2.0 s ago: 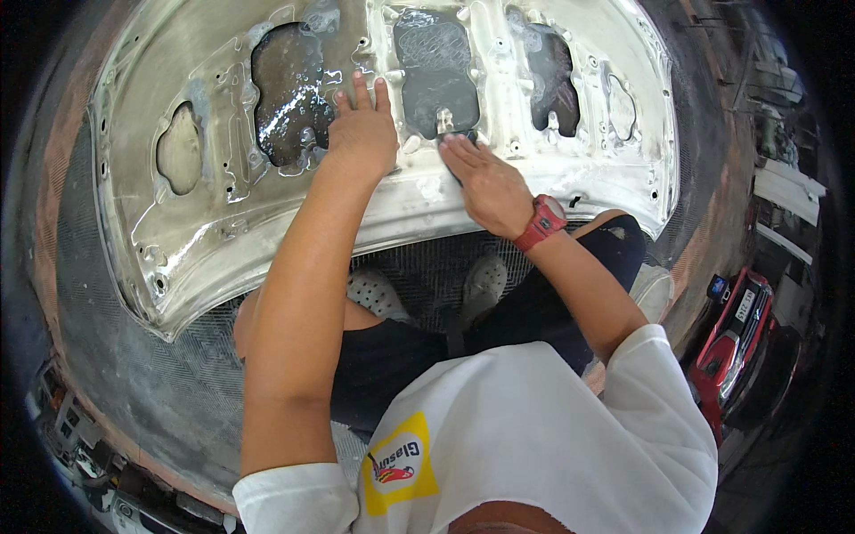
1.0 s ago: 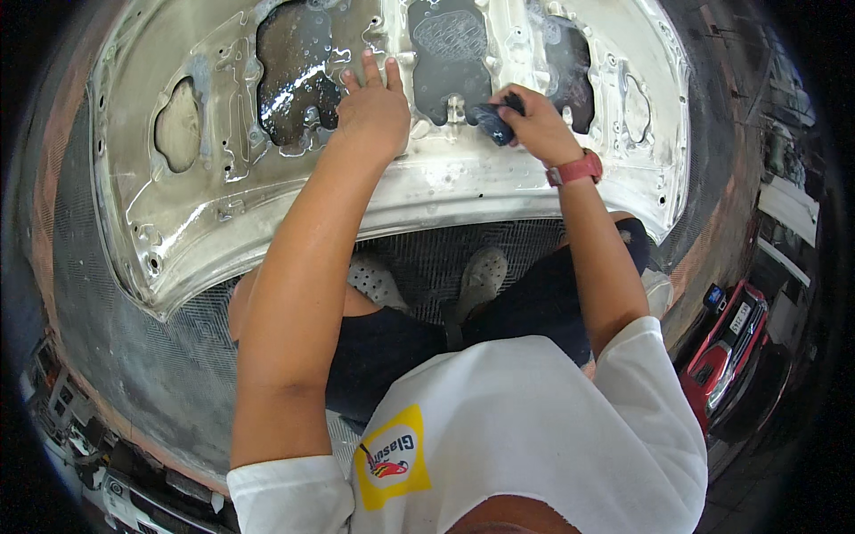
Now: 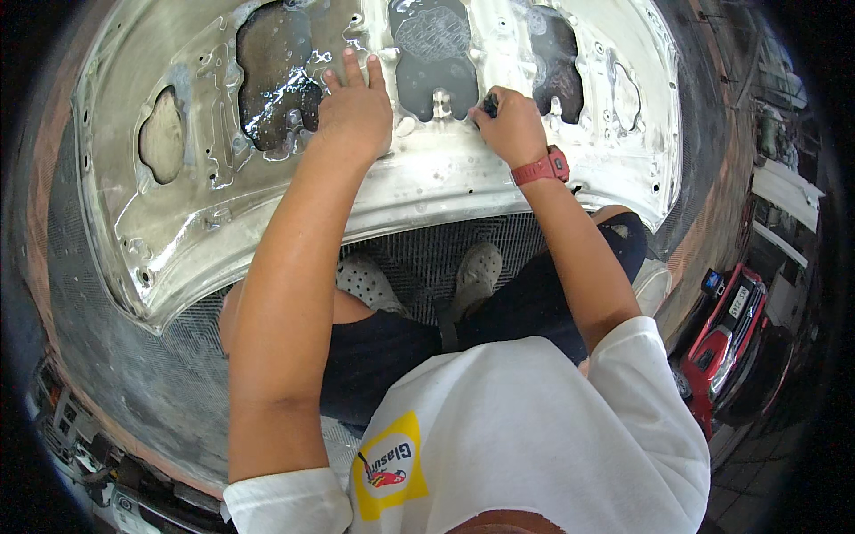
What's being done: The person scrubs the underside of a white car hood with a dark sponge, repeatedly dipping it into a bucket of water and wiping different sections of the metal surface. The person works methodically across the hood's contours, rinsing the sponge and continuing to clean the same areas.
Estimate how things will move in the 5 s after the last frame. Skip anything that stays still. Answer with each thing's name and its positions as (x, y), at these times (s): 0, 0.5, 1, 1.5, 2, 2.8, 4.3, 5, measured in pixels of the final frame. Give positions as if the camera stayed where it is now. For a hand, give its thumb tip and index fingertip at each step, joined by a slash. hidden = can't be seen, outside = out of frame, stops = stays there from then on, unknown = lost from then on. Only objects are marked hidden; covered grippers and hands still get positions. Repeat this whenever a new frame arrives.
dark scouring sponge: (492, 105) (499, 101) (507, 106) (489, 135) (450, 147) (448, 108) (413, 25) (444, 45)
right hand: (472, 114)/(486, 109) (490, 114)/(497, 105) (494, 116)/(493, 101) (496, 166)/(471, 127) (455, 178)/(433, 136) (453, 137)/(441, 94) (422, 42)/(404, 19) (436, 65)/(431, 38)

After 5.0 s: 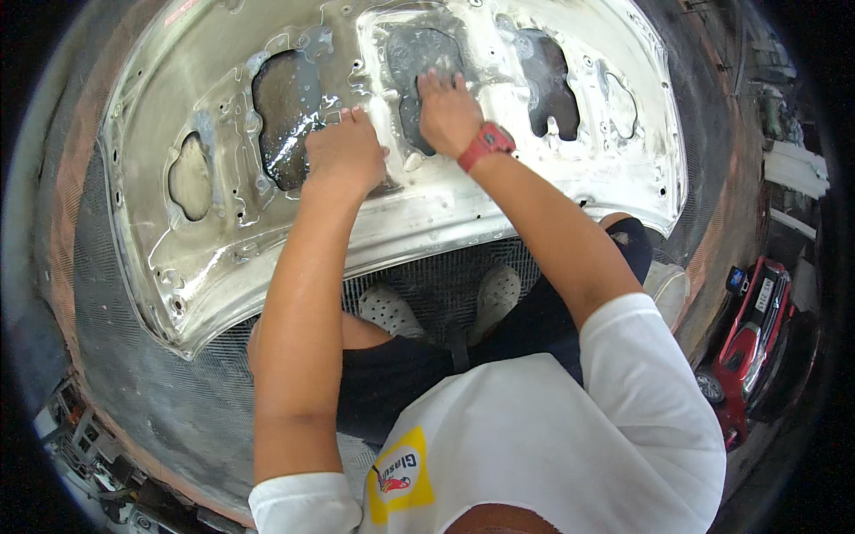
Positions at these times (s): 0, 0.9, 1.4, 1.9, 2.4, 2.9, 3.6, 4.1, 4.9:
dark scouring sponge: (438, 80) (407, 61) (404, 51) (416, 80) (415, 106) (444, 137) (424, 102) (398, 87) (396, 126)
left hand: (382, 154)/(354, 109) (423, 80)/(418, 58) (414, 73)/(421, 53) (408, 106)/(429, 84) (406, 131)/(423, 112) (443, 131)/(442, 116) (430, 116)/(419, 94) (404, 118)/(380, 85) (391, 145)/(382, 113)
right hand: (433, 100)/(426, 74) (591, 51)/(572, 39) (597, 52)/(573, 41) (607, 56)/(588, 47) (593, 53)/(571, 45) (572, 58)/(560, 42) (562, 55)/(555, 38) stops

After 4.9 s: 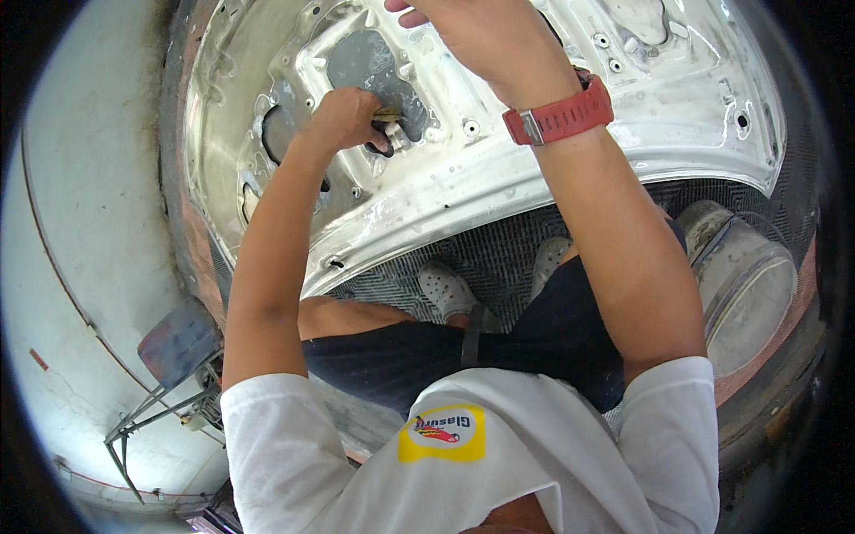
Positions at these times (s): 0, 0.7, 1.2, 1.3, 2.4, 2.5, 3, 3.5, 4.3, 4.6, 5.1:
dark scouring sponge: (383, 125) (377, 83) (396, 89) (407, 96) (386, 90) (385, 84) (413, 105) (352, 55) (354, 85) (364, 113) (357, 91)
left hand: (381, 146)/(367, 119) (396, 111)/(366, 92) (409, 116)/(379, 93) (416, 122)/(387, 97) (400, 97)/(367, 94) (400, 94)/(366, 92) (426, 115)/(393, 108) (377, 61)/(345, 67) (367, 102)/(348, 82) (371, 130)/(362, 105) (374, 107)/(353, 95)
right hand: (416, 4)/outside outside (414, 3)/outside (418, 1)/outside outside outside outside outside (399, 5)/outside (403, 3)/outside (409, 2)/outside

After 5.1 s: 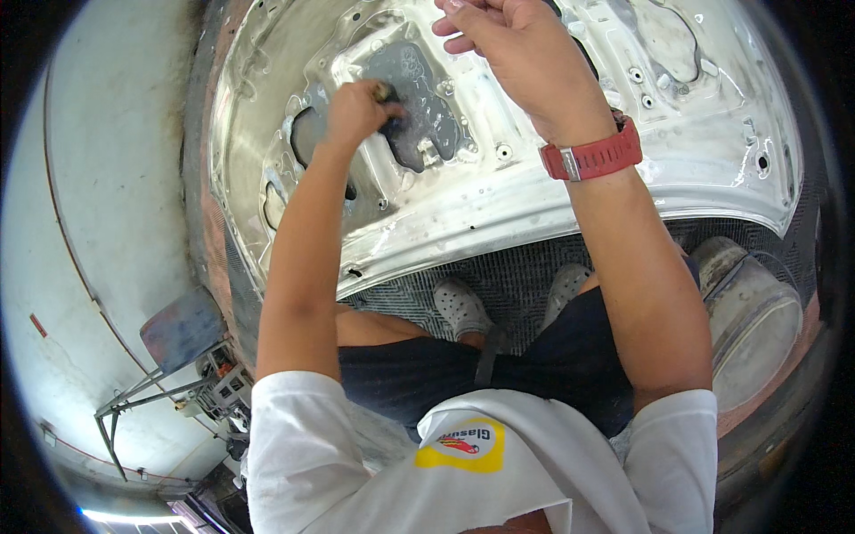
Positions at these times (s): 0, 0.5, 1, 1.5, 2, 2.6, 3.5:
dark scouring sponge: (389, 104) (399, 136) (382, 111) (416, 184) (407, 126) (391, 73) (379, 113)
left hand: (404, 121)/(384, 107) (410, 148)/(393, 126) (388, 110)/(381, 93) (418, 182)/(419, 158) (413, 150)/(411, 105) (402, 99)/(402, 60) (375, 115)/(376, 106)
right hand: (454, 23)/(441, 18) (450, 24)/(434, 16) (451, 27)/(440, 17) (473, 24)/(456, 2) (463, 1)/(450, 3) (454, 9)/(447, 14) (465, 7)/(449, 7)

